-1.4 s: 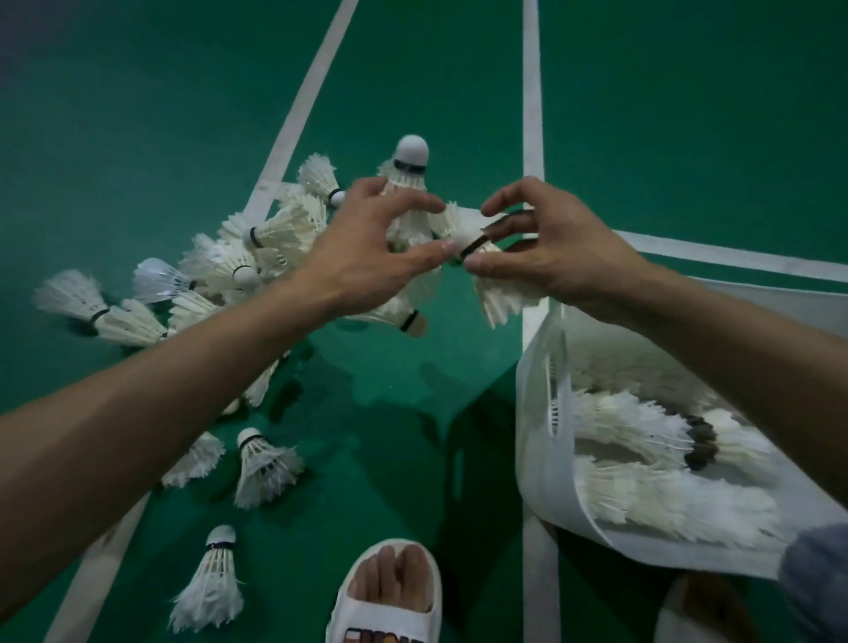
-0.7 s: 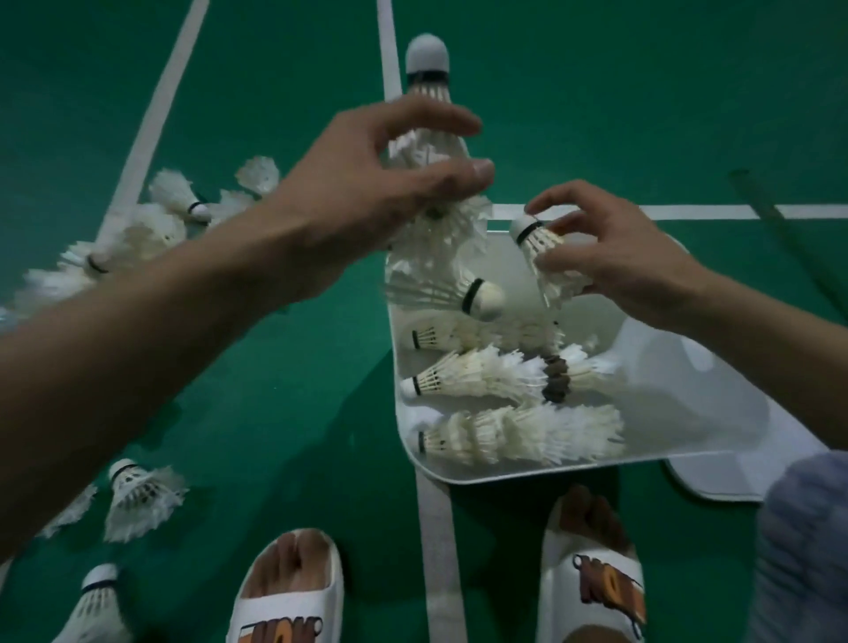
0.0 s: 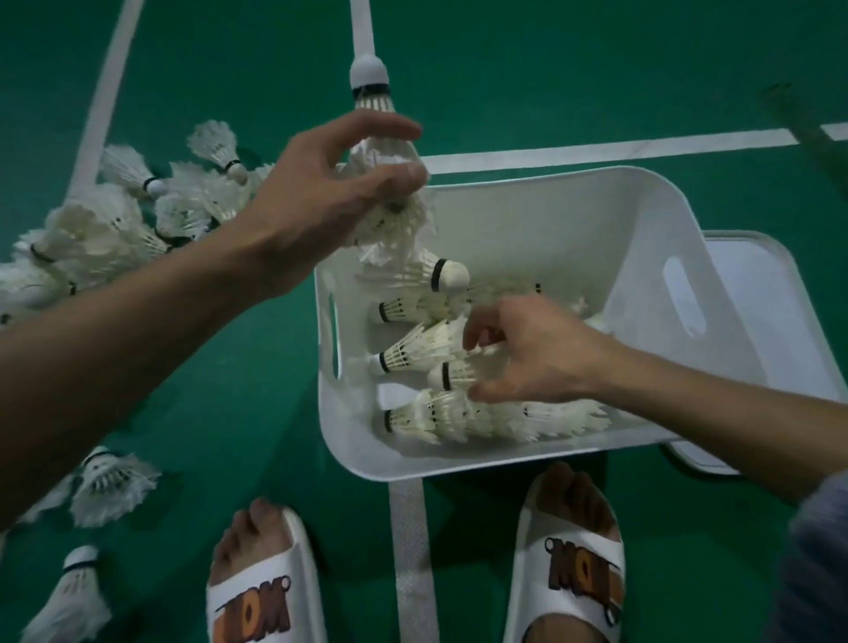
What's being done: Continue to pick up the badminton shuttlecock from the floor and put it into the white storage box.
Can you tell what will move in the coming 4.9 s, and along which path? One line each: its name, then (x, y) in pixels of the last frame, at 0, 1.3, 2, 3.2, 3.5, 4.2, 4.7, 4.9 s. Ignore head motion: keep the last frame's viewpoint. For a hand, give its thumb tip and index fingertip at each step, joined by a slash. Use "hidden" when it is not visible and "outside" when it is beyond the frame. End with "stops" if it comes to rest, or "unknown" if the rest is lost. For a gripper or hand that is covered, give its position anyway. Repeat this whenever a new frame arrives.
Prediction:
white feather shuttlecock: (466, 374) (399, 393) (393, 387) stops
cream-tipped feather shuttlecock: (421, 272) (337, 298) (364, 307) (493, 262) (489, 286) (440, 371) (424, 368) (424, 374)
white feather shuttlecock: (375, 109) (272, 134) (317, 149) (376, 179) (368, 176) (364, 183) stops
bunch of white shuttlecocks: (391, 216) (331, 244) (353, 252) (393, 280) (389, 284) (391, 291) stops
left hand: (444, 174)/(438, 134) (356, 200)/(377, 166) (391, 215)/(402, 179) (422, 246)/(433, 203) (418, 252)/(430, 203) (417, 254)/(428, 203) (422, 257)/(429, 210) (417, 257)/(425, 210)
right hand: (463, 386)/(459, 342) (418, 402)/(389, 364) (438, 355)/(436, 284) (497, 264)/(508, 242) (472, 274)/(465, 236) (434, 401)/(437, 350) (429, 396)/(416, 341) (426, 400)/(415, 344)

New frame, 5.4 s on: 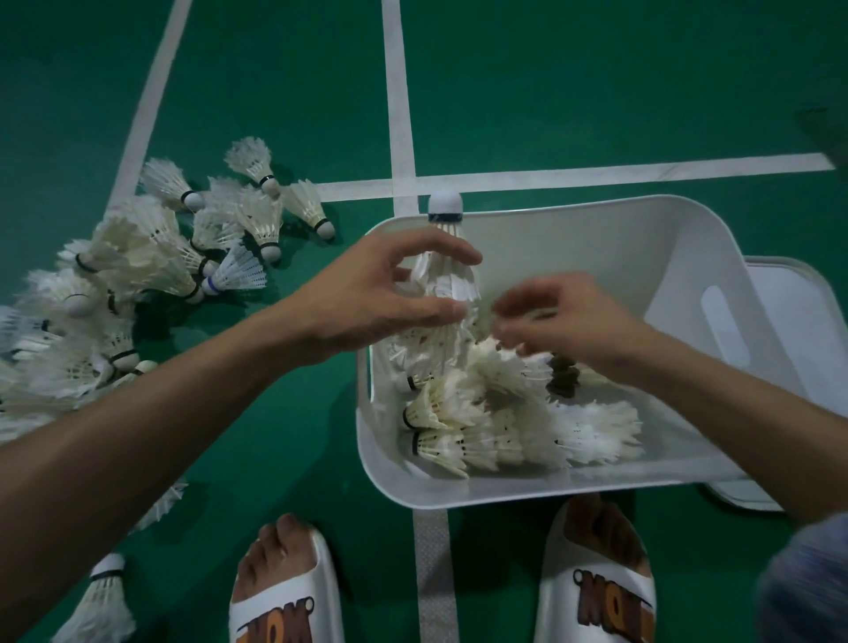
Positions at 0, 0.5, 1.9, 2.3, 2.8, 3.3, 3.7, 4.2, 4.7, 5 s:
white feather shuttlecock: (445, 241) (477, 270) (519, 376) (478, 393) (470, 401) (472, 399) (472, 399) (472, 399) hidden hidden
white feather shuttlecock: hidden hidden hidden hidden hidden (490, 318) (504, 322) (554, 303) (517, 390) (494, 398)
bunch of white shuttlecocks: (427, 342) (443, 349) (440, 311) (436, 308) (438, 308) (461, 320) (480, 327) (478, 332) (473, 326) (474, 338)
left hand: (475, 312)/(489, 265) (480, 341)/(502, 227) (463, 335)/(458, 311) (461, 335)/(456, 311) (464, 336)/(456, 313) (501, 366)/(492, 315) (507, 372)/(501, 329) (505, 356)/(491, 324) (503, 345)/(486, 315) (509, 357)/(498, 315)
right hand: (488, 334)/(485, 313) (466, 306)/(478, 266) (517, 395)/(512, 350) (482, 427)/(475, 347) (490, 412)/(484, 377) (515, 288)/(496, 302) (509, 286)/(498, 287) (545, 334)/(565, 271) (523, 404)/(499, 354) (503, 426)/(502, 365)

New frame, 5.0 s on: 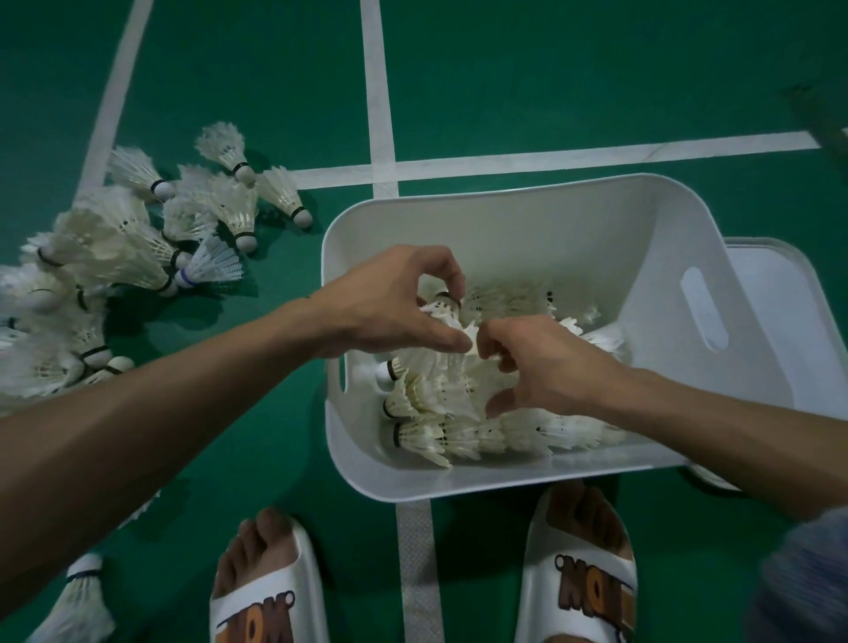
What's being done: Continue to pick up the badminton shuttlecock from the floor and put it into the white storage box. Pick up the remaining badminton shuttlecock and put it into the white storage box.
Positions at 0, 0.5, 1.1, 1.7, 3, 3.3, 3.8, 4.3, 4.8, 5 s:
bunch of white shuttlecocks: (440, 325) (469, 320) (483, 360) (496, 380) (438, 384) hidden hidden hidden hidden hidden
white feather shuttlecock: (282, 195) (282, 195) (282, 195) (282, 195) (282, 195) (282, 195) (288, 217) (312, 242) stops
white feather shuttlecock: (237, 215) (237, 215) (237, 215) (237, 215) (237, 215) (237, 215) (237, 215) (237, 215) (268, 236) (279, 240)
left hand: (479, 344)/(469, 301) (493, 296)/(482, 308) (488, 390)/(510, 297) (468, 408)/(513, 342) (171, 267)/(165, 242) (220, 249)/(209, 197) (245, 271)/(243, 186) (234, 311)/(260, 216) (270, 242)/(264, 196) (279, 233)/(267, 210)
right hand: (479, 414)/(479, 353) (467, 385)/(472, 273) (576, 356)/(573, 283) (513, 424)/(500, 334) (192, 245)/(215, 201) (201, 217)/(209, 173) (272, 227)/(246, 175) (290, 231)/(257, 186) (297, 230)/(278, 185) (297, 231)/(276, 195)

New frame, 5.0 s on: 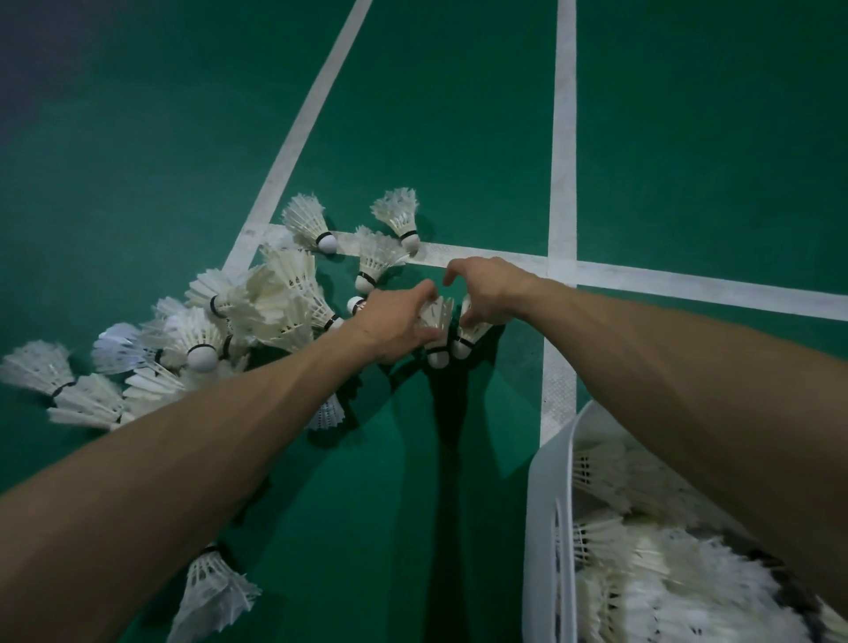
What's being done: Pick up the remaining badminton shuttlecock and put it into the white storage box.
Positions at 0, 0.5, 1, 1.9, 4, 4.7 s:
white feather shuttlecock: (470, 329) (550, 231) outside outside outside hidden
white feather shuttlecock: (436, 329) (472, 265) outside outside outside outside
white feather shuttlecock: hidden (425, 283) outside (821, 594) hidden hidden
left hand: (444, 328)/(434, 296) (474, 259)/(479, 181) outside outside outside outside/(840, 615)
right hand: (460, 326)/(443, 277) (545, 255)/(554, 206) outside outside/(784, 619) outside outside/(800, 606)

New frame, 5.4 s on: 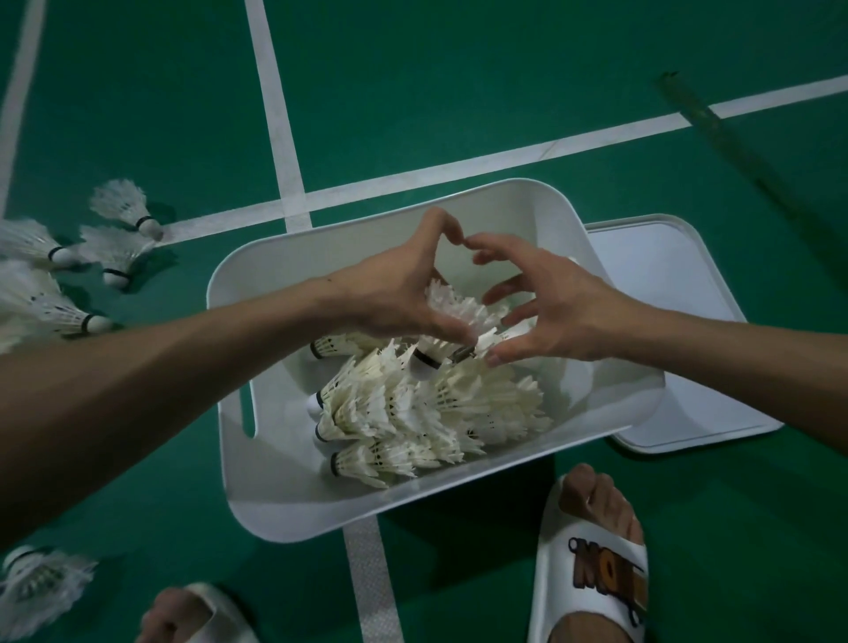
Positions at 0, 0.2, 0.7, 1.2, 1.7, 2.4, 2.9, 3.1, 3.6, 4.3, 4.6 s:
white feather shuttlecock: (450, 329) (456, 338) (509, 309) (518, 318) (508, 334) (500, 364) (499, 359) (489, 363) hidden hidden hidden
bunch of white shuttlecocks: hidden hidden hidden hidden hidden hidden hidden (29, 317) (29, 317) (29, 317) (44, 327)
left hand: (481, 340)/(465, 243) (497, 354)/(475, 258) (470, 394)/(474, 322) (412, 424)/(504, 351) (410, 409)/(493, 326) (425, 399)/(441, 355) (425, 404)/(419, 349) (431, 397)/(420, 319) (153, 289)/(122, 258) (70, 336)/(33, 271) (76, 344)/(52, 276)
right hand: (480, 364)/(458, 236) (481, 375)/(444, 259) (533, 323)/(511, 280) (545, 327)/(524, 287) (521, 356)/(504, 313) (500, 400)/(473, 347) (501, 396)/(469, 337) (477, 362)/(475, 300) (120, 290)/(141, 242) (87, 285)/(76, 231) (104, 291)/(63, 231)

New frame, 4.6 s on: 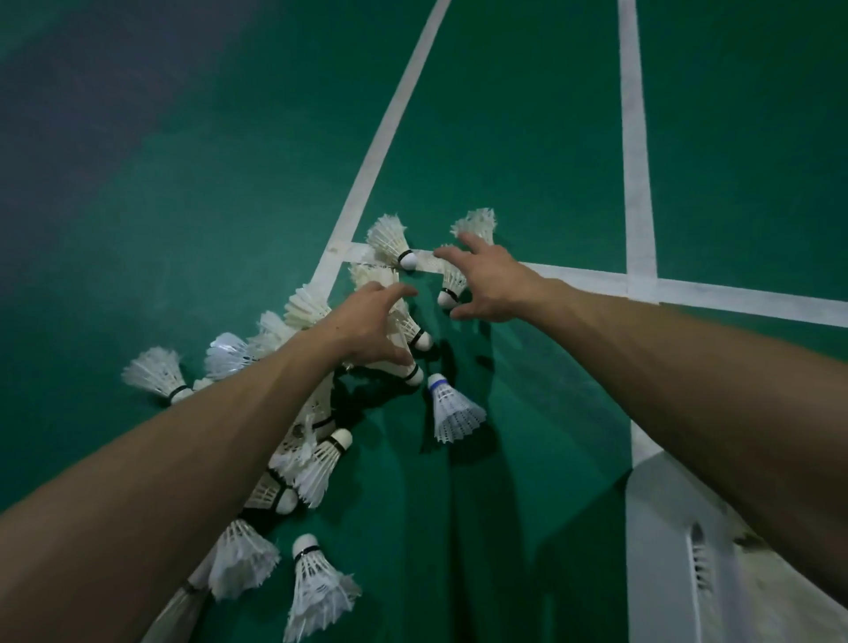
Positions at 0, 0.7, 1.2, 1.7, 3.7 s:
white feather shuttlecock: (454, 282) (489, 291) (522, 280) (603, 293) outside
bunch of white shuttlecocks: (394, 331) (402, 341) (425, 328) (455, 362) outside
left hand: (414, 361)/(415, 285) (417, 372)/(428, 299) (442, 334)/(438, 289) (477, 361)/(471, 305) outside
right hand: (448, 315)/(437, 247) (507, 302)/(487, 271) (539, 305)/(518, 254) (618, 330)/(598, 264) outside

